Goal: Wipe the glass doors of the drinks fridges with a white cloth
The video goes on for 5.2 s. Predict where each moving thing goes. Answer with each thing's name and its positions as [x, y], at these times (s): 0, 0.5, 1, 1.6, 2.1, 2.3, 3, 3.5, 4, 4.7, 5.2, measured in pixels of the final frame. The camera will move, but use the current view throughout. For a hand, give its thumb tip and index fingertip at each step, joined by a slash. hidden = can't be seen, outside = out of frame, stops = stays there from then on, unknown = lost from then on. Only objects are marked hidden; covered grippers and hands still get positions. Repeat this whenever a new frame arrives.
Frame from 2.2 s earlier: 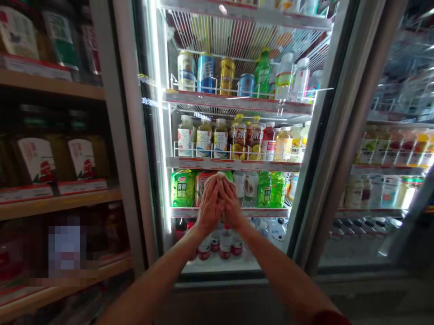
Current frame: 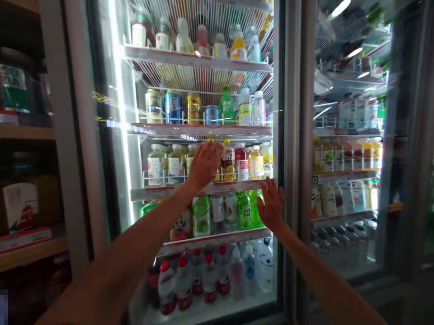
white cloth: [214, 149] [264, 162] [237, 172] [203, 184] [175, 215] [163, 226] [178, 221] [211, 194] [236, 197] [231, 205] [227, 211]
left hand: [221, 166]/[229, 155] [264, 178]/[274, 169] [257, 212]/[269, 207] [204, 209]/[215, 197] [172, 232]/[183, 222] [161, 240]/[173, 233] [176, 227]/[188, 221] [210, 211]/[222, 202] [235, 216]/[247, 206] [270, 224]/[282, 217] [225, 232]/[238, 224]
right hand: [258, 198]/[260, 182] [288, 201]/[293, 184] [281, 208]/[284, 191] [241, 213]/[240, 197] [216, 222]/[211, 207] [211, 227]/[205, 213] [213, 226]/[207, 209] [241, 224]/[240, 206] [264, 228]/[266, 211] [296, 236]/[299, 218] [263, 241]/[263, 223]

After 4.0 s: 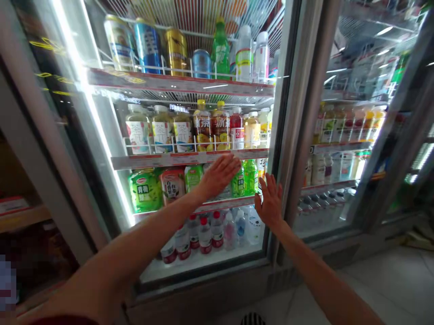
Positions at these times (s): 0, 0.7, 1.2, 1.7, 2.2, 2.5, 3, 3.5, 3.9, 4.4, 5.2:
white cloth: [229, 164] [224, 173] [220, 179] [174, 187] [98, 116] [176, 131] [151, 99] [177, 116] [234, 108] [216, 115] [268, 135]
left hand: [228, 183]/[241, 173] [263, 191]/[275, 184] [218, 199]/[231, 191] [171, 190]/[185, 183] [122, 137]/[121, 115] [178, 141]/[183, 122] [121, 134]/[95, 105] unknown
right hand: [257, 194]/[260, 178] [286, 200]/[292, 184] [255, 205]/[256, 189] [214, 191]/[211, 174] [203, 172]/[196, 153] [188, 164]/[174, 143] [147, 119]/[142, 96] [181, 134]/[173, 115] [229, 121]/[233, 99] [212, 134]/[212, 112] [252, 144]/[262, 128]

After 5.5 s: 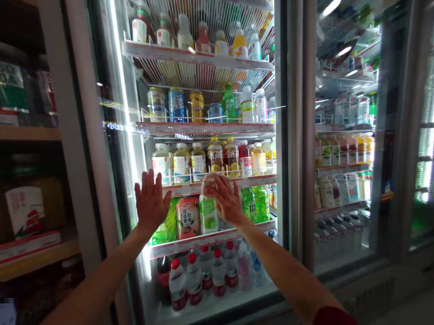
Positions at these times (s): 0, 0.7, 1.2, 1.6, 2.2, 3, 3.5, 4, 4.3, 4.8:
white cloth: [212, 185] [242, 175] [204, 210] [168, 230] [182, 225] [239, 210] [261, 218] [279, 236] [275, 213] [217, 258]
left hand: [172, 193]/[161, 175] [175, 210]/[166, 194] [173, 218]/[168, 201] [142, 249]/[136, 229] [136, 276]/[135, 253] [197, 269]/[204, 249] [211, 257]/[216, 238] [214, 251]/[217, 232] [206, 266]/[212, 247] [172, 294]/[178, 270]
right hand: [224, 193]/[219, 180] [238, 191]/[240, 175] [213, 217]/[201, 207] [179, 234]/[161, 228] [188, 249]/[174, 238] [237, 235]/[233, 219] [256, 234]/[256, 218] [271, 239]/[274, 224] [265, 229]/[270, 214] [220, 271]/[213, 252]

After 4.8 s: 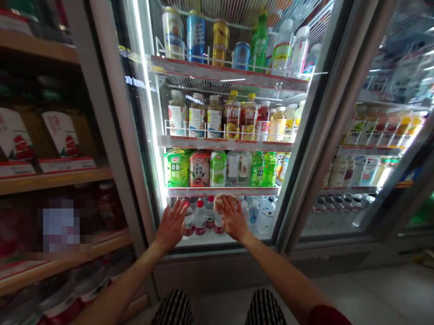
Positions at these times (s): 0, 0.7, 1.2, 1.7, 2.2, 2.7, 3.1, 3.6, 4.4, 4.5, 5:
white cloth: [222, 203] [166, 192] [206, 207] [249, 190] [280, 177] [292, 175] [298, 143] [251, 111] [254, 49] [219, 62] [224, 58]
left hand: [184, 220]/[190, 205] [153, 217]/[151, 199] [177, 209]/[179, 191] [197, 210]/[203, 193] [206, 201]/[210, 183] [203, 182]/[201, 165] [197, 153]/[193, 133] [183, 115]/[176, 95] [171, 74]/[153, 48] [170, 74]/[155, 50] [244, 67]/[239, 43]
right hand: [223, 213]/[219, 198] [172, 209]/[161, 196] [209, 214]/[201, 201] [244, 202]/[245, 188] [268, 190]/[275, 178] [280, 183]/[289, 172] [283, 153]/[294, 141] [253, 122]/[252, 104] [248, 67]/[251, 45] [231, 75]/[226, 52] [240, 93]/[239, 70]

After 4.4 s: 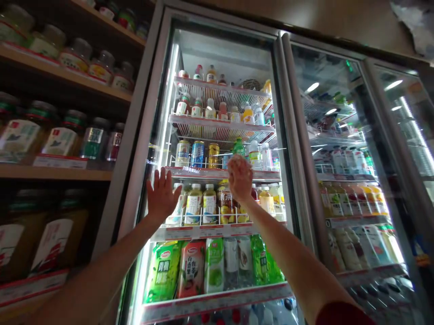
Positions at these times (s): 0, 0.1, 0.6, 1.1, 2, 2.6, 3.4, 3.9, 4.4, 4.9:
white cloth: [237, 165] [215, 173] [218, 172] [184, 154] [204, 167] [217, 176] [206, 179] [214, 186] [201, 178] [178, 167]
left hand: [180, 186]/[170, 171] [179, 186]/[171, 171] [232, 177]/[227, 163] [202, 159]/[198, 149] unknown
right hand: [235, 174]/[235, 163] [223, 180]/[219, 168] [232, 192]/[229, 178] unknown

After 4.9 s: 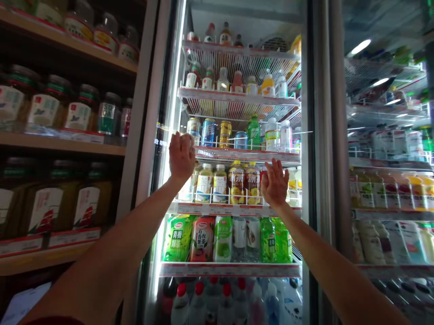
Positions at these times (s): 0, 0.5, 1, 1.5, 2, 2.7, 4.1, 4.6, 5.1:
white cloth: [185, 143] [199, 146] [219, 162] [229, 171] [203, 155] [223, 159] [247, 169] [255, 181] [284, 186]
left hand: [204, 155]/[203, 141] [208, 159]/[210, 144] [216, 168]/[222, 155] [222, 175]/[231, 165] [210, 167]/[215, 154] [223, 167]/[224, 153] [200, 180]/[194, 162] [203, 194]/[197, 176] [203, 198]/[197, 180]
right hand: [264, 176]/[265, 163] [264, 176]/[265, 163] [265, 176]/[265, 163] [263, 179]/[265, 164] [263, 179]/[265, 165] [259, 179]/[260, 164] [256, 178]/[252, 164] [256, 193]/[251, 179] [269, 193]/[269, 180]

